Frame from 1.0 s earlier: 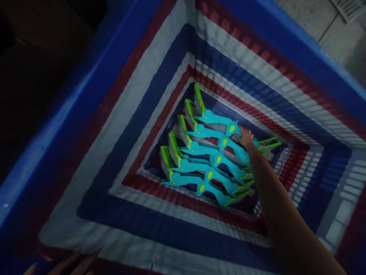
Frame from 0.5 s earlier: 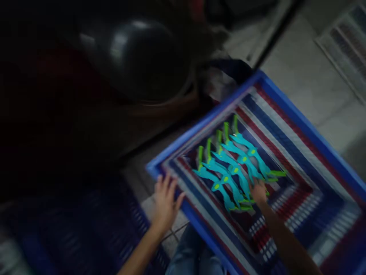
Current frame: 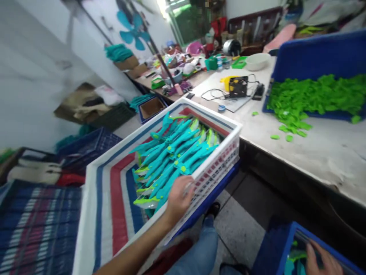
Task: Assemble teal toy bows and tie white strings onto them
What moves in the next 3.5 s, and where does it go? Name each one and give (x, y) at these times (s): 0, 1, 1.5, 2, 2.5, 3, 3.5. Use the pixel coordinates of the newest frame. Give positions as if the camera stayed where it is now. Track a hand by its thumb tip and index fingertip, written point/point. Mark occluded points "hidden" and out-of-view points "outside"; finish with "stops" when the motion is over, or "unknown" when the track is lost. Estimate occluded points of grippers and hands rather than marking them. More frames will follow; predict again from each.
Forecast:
teal toy bow with green tips: hidden (161, 137) (160, 140) (161, 144) (147, 141) (162, 142) (140, 133)
teal toy bow with green tips: hidden (168, 142) (167, 150) (168, 155) (175, 166) (177, 169) (187, 170)
left hand: (190, 188)/(192, 183) (154, 146)/(155, 146) (156, 146)/(157, 147) (155, 150)/(158, 145) (143, 146)/(152, 145) (157, 146)/(161, 145) (139, 139)/(143, 138)
right hand: (302, 229)/(307, 215) (173, 134)/(175, 134) (175, 143)/(175, 141) (176, 147)/(175, 146) (185, 150)/(185, 152) (184, 154)/(185, 155) (196, 148)/(194, 150)

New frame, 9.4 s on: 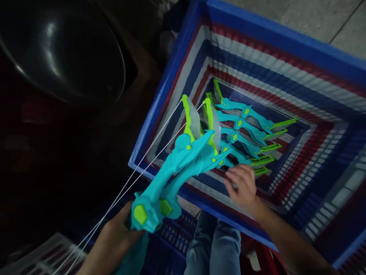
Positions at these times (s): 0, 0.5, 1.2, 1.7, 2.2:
teal toy bow with green tips: (166, 205) (224, 158) (233, 140) (240, 124) (240, 124)
teal toy bow with green tips: (143, 213) (162, 183) (184, 147) (230, 146) (227, 145)
right hand: (224, 175)/(222, 168) (234, 159)/(231, 149) (240, 144)/(242, 137) (240, 153)/(240, 142) (247, 132)/(247, 124)

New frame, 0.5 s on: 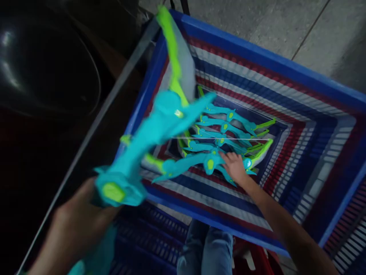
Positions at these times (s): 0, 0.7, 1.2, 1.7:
teal toy bow with green tips: (210, 163) (220, 143) (223, 128) (223, 128)
teal toy bow with green tips: (144, 197) (168, 156) (216, 151) (213, 150)
right hand: (221, 162)/(217, 153) (227, 147)/(228, 140) (226, 157)/(225, 145) (232, 135)/(232, 127)

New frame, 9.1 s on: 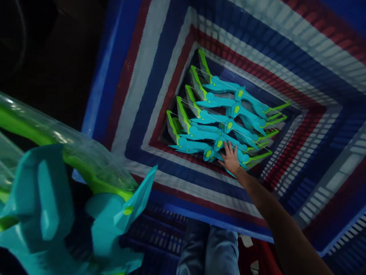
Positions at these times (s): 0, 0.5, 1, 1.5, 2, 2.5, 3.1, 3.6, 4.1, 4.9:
teal toy bow with green tips: hidden hidden (144, 243) (203, 191) (226, 134) (224, 135) (223, 135) (225, 135) hidden hidden
teal toy bow with green tips: hidden hidden (115, 258) hidden (230, 100) (258, 105) (243, 94) (263, 85) hidden hidden
right hand: (219, 161)/(220, 155) (223, 158)/(223, 151) (234, 166)/(231, 160) (228, 171)/(222, 162) (240, 139)/(241, 132) (237, 140)/(236, 134) (237, 141)/(236, 134) (238, 143)/(240, 134) (236, 198)/(229, 191) unknown

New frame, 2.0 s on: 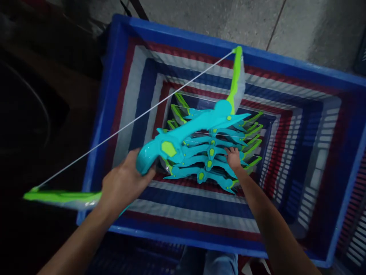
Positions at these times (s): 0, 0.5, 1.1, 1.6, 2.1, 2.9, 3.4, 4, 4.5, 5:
teal toy bow with green tips: (168, 147) (222, 127) (217, 116) (220, 112) hidden hidden hidden hidden hidden hidden
teal toy bow with green tips: hidden hidden hidden hidden hidden hidden hidden (246, 189) (211, 140) (212, 136)
teal toy bow with green tips: hidden hidden hidden hidden hidden hidden hidden outside (156, 167) (219, 117)
left hand: (153, 164)/(142, 152) (204, 125)/(209, 114) (207, 116)/(206, 104) (189, 169)/(187, 162) unknown
right hand: (225, 154)/(225, 147) (224, 155)/(222, 149) (224, 156)/(221, 149) (225, 158)/(225, 149) (210, 216)/(207, 210) unknown

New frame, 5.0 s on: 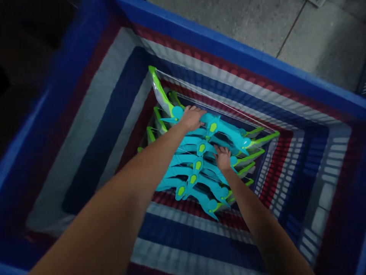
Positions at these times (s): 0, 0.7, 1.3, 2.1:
left hand: (202, 123)/(204, 113) (159, 157)/(163, 147) unknown

